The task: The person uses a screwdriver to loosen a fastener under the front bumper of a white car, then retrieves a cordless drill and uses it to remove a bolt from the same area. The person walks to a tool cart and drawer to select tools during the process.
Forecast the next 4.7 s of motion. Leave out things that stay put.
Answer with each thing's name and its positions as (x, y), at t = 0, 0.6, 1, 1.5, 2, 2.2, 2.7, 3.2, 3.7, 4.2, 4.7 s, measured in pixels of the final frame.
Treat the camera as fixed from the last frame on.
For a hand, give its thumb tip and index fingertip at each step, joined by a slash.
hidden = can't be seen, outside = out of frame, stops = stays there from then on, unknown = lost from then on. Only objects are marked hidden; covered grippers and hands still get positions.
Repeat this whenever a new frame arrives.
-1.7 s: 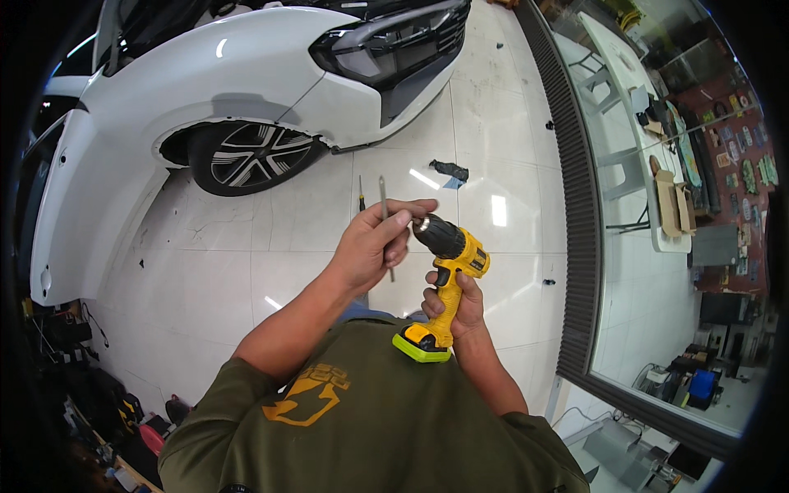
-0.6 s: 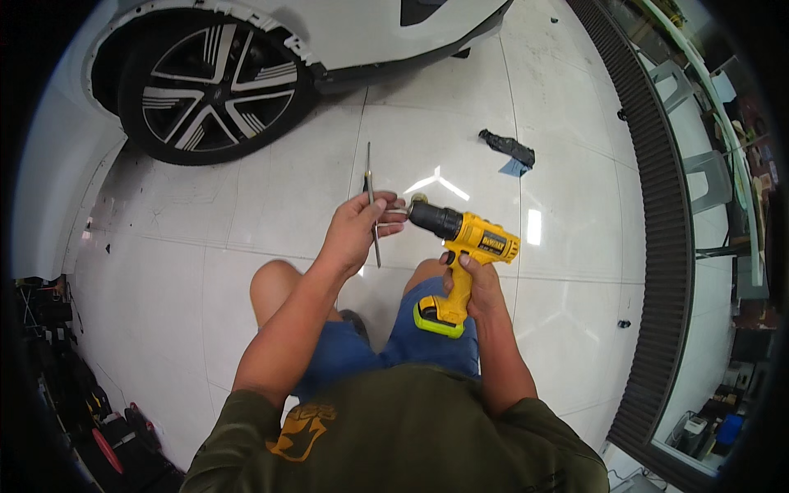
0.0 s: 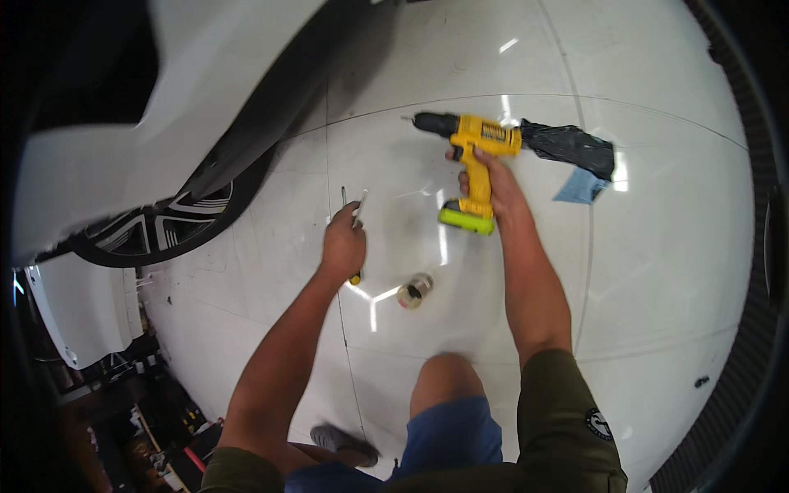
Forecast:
yellow DeWalt cordless drill: (476, 163) (453, 132) (432, 155) (388, 124) (369, 90) (359, 101) (341, 109) stops
long metal screwdriver bit: (359, 210) (389, 188) (384, 208) stops
left hand: (359, 229)/(357, 207) (403, 180)/(394, 153) (336, 235)/(325, 223) (368, 83)/(338, 88) (344, 89)/(319, 88) (306, 86)/(281, 103) (296, 71)/(272, 82) (309, 68)/(281, 75) (307, 72)/(294, 75) (310, 71)/(289, 76) (311, 64)/(285, 77)
right hand: (473, 152)/(457, 150) (447, 115)/(435, 127) (432, 145)/(417, 152) (387, 109)/(368, 123) (362, 69)/(342, 81) (354, 79)/(335, 92) (338, 94)/(322, 105) stops

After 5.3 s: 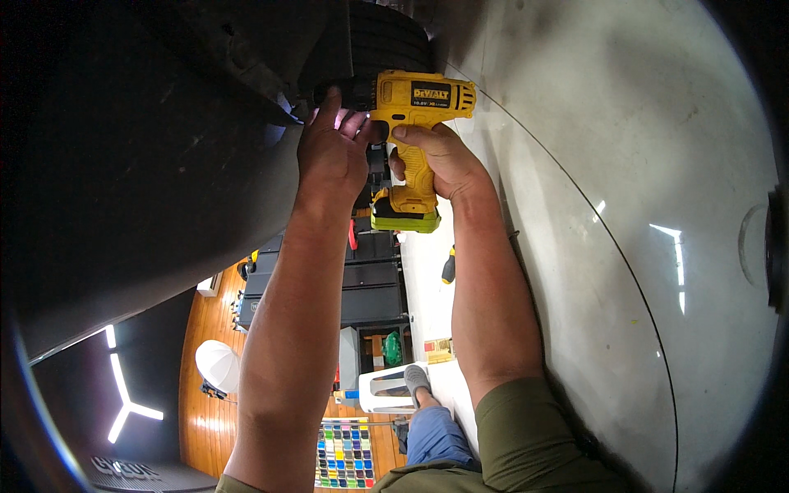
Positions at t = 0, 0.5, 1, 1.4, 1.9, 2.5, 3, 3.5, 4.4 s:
yellow DeWalt cordless drill: (412, 139) (412, 139) (411, 141) (412, 140) (413, 139) (411, 143) (412, 138) (447, 138) (461, 149)
left hand: (333, 95)/(332, 97) (334, 96)/(330, 100) (338, 96)/(328, 97) (342, 96)/(326, 95) (339, 96)/(332, 93) (337, 98)/(328, 94) (325, 93)/(327, 89) (377, 201)/(369, 186) (347, 347)/(348, 331)
right hand: (394, 130)/(390, 125) (395, 130)/(390, 124) (396, 129)/(390, 125) (399, 129)/(392, 124) (398, 128)/(392, 123) (399, 131)/(392, 124) (397, 124)/(396, 116) (419, 134)/(445, 128) (302, 104)/(304, 106)

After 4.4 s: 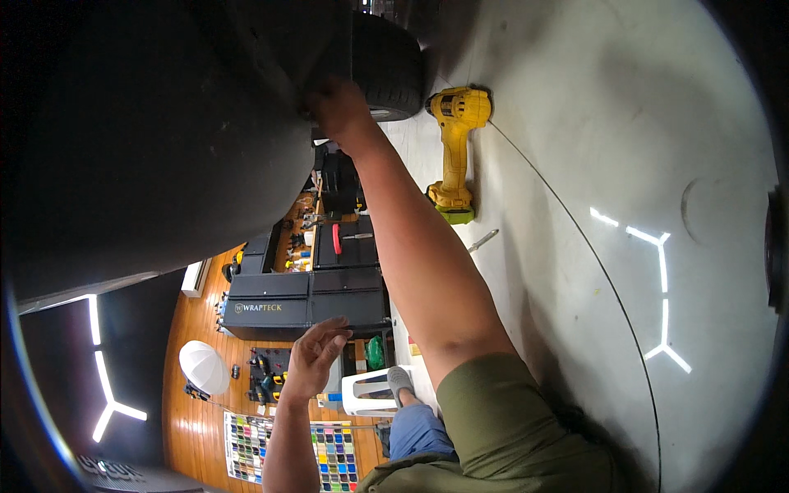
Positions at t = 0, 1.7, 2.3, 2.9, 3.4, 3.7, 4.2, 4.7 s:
yellow DeWalt cordless drill: (456, 148) (456, 148) (441, 112) (418, 90) (425, 98) (420, 97) (418, 87) (417, 90)
screw with round washer: hidden (422, 75) (516, 46) stops
left hand: (342, 339)/(342, 323) (351, 249)/(354, 237) (444, 148)/(420, 122) (350, 107)/(339, 91) (332, 50)/(339, 40) (325, 51)/(328, 43) (316, 57)/(319, 44) (326, 55)/(320, 45)
right hand: (307, 96)/(307, 99) (414, 75)/(424, 59) (435, 112)/(466, 103) (429, 45)/(406, 52) (437, 53)/(410, 63) (426, 52)/(405, 60) (417, 53)/(400, 58) (414, 70)/(400, 66)

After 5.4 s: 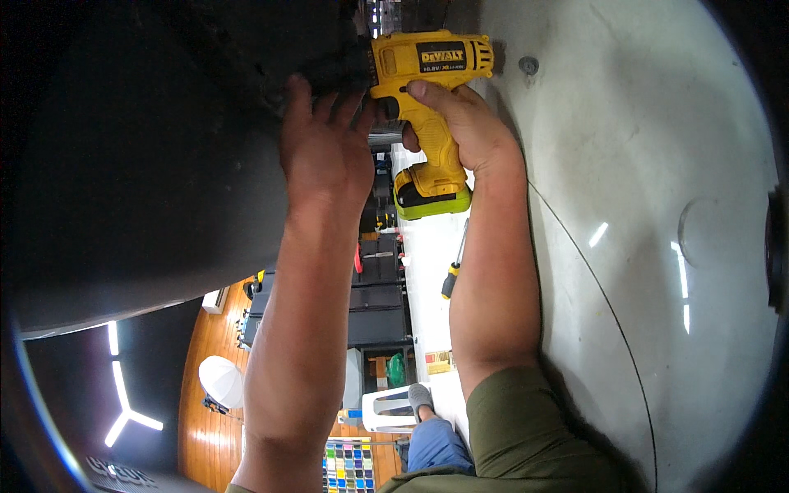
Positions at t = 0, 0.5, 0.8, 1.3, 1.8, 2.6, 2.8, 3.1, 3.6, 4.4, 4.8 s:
yellow DeWalt cordless drill: (427, 116) (429, 114) (430, 116) (431, 117) (433, 120) (443, 171) (460, 166) (456, 128) (456, 164) stops
left hand: (298, 88)/(317, 72) (307, 87)/(311, 78) (313, 89)/(308, 84) (322, 90)/(303, 91) (326, 90)/(304, 86) (359, 142)/(364, 133) (406, 213)/(406, 202) (402, 241)/(404, 227) (360, 280)/(363, 263) (378, 250)/(379, 234) (529, 79)/(514, 58)
right hand: (408, 93)/(405, 88) (408, 89)/(405, 80) (412, 90)/(407, 84) (413, 93)/(408, 85) (415, 95)/(412, 83) (428, 143)/(431, 138) (440, 144)/(449, 140) (438, 149)/(467, 134) (293, 96)/(295, 95) (411, 79)/(412, 69) (482, 115)/(482, 100)

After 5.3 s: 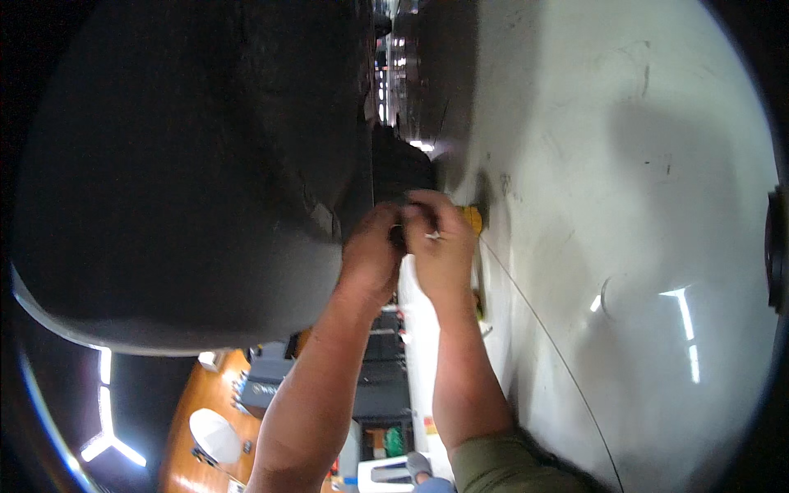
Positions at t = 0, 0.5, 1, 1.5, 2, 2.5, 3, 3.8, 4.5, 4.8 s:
black and teal impact driver: hidden hidden hidden outside outside outside (477, 388) (563, 12) outside hidden
left hand: (389, 213)/(404, 208) (368, 333)/(376, 334) (462, 416)/(484, 371) (720, 354)/(772, 275) unknown
right hand: (415, 213)/(418, 201) (364, 241)/(376, 236) (400, 258)/(406, 244) (366, 288)/(372, 278) unknown

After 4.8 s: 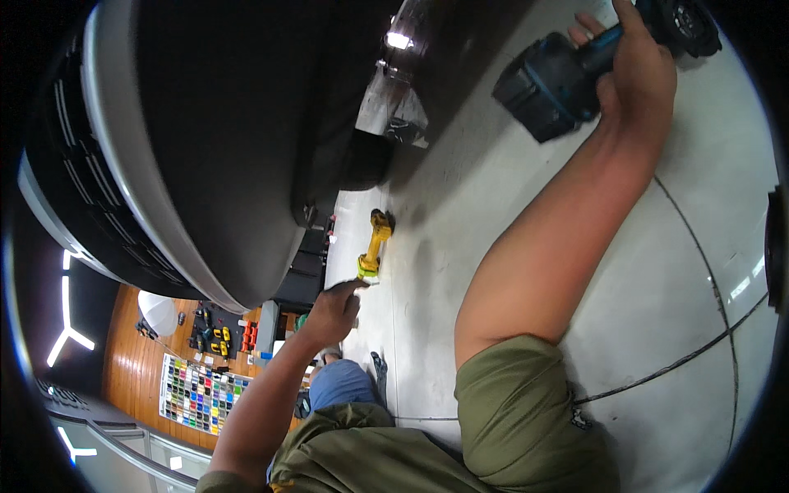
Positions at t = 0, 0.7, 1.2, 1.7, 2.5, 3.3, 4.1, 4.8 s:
left hand: (353, 302)/(362, 287) (349, 299)/(356, 288) (348, 348)/(347, 332) (361, 357)/(361, 336) (363, 349)/(367, 346) (357, 357)/(362, 352) (370, 358)/(377, 354) (376, 361)/(383, 351)
right hand: outside/(608, 2) (403, 161)/(405, 152) (297, 218)/(286, 204) (313, 205)/(298, 195) (325, 203)/(318, 197) (306, 203)/(302, 197) (289, 212)/(291, 216) (283, 204)/(282, 203)

